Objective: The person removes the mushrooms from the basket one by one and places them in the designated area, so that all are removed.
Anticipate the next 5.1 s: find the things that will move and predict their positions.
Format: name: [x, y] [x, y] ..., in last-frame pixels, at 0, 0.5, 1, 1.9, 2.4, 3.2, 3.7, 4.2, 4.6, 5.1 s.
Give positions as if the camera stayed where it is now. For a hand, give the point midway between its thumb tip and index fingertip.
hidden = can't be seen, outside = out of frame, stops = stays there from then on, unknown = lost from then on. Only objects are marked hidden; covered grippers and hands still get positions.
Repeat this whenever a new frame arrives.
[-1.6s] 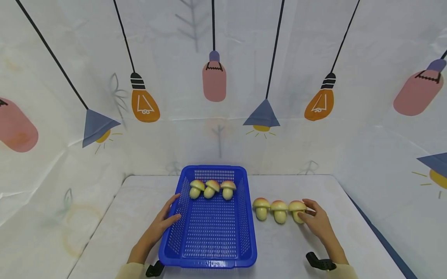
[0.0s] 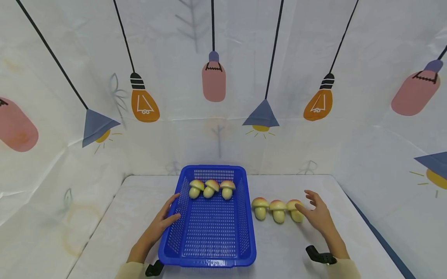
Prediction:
yellow toy mushroom with reddish cap: [227, 190] [227, 190] [227, 190] [227, 190] [227, 190] [227, 190] [227, 190] [224, 187] [225, 201] [219, 207]
right hand: [304, 200] [290, 189] [257, 184] [228, 183] [226, 182] [221, 183] [220, 183] [218, 186] [217, 192] [215, 204]

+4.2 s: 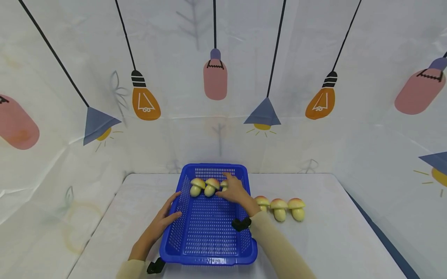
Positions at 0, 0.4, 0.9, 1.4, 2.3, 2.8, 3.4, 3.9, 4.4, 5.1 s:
yellow toy mushroom with reddish cap: [225, 186] [226, 199] [220, 206] [220, 209] [218, 210] [218, 209] [218, 208] [218, 206] [219, 202] [225, 199]
right hand: [220, 185] [218, 191] [216, 202] [214, 205] [214, 211] [214, 210] [214, 209] [213, 204] [215, 200] [222, 195]

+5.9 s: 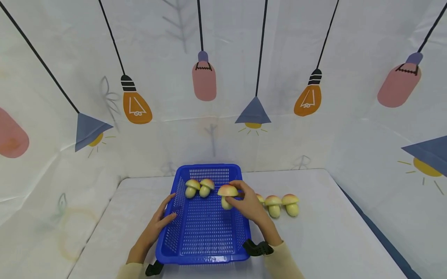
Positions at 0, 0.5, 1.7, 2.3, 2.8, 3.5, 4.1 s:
yellow toy mushroom with reddish cap: [228, 196] [233, 196] [247, 196] [255, 196] [261, 197] [271, 195] [278, 195]
right hand: [227, 193] [235, 192] [250, 193] [258, 193] [265, 193] [274, 193] [282, 193]

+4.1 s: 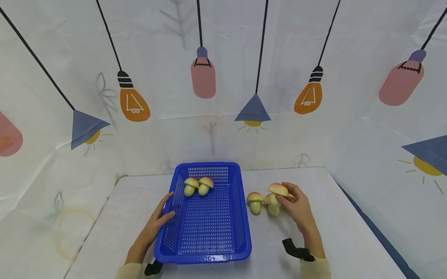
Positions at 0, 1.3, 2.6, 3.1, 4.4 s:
yellow toy mushroom with reddish cap: [277, 194] [293, 200] [304, 202] [308, 204] [314, 211]
right hand: [281, 192] [298, 197] [310, 200] [313, 201] [317, 208]

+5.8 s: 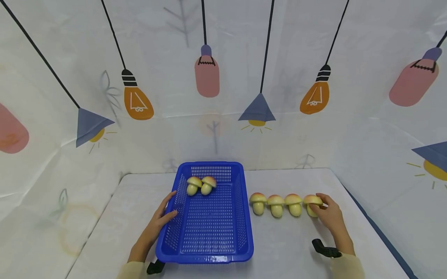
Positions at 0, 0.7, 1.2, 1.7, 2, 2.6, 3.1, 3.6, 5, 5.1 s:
right hand: [318, 202] [317, 202] [319, 199] [306, 185] [290, 180] [258, 179] [236, 180] [225, 179] [208, 179] [209, 180]

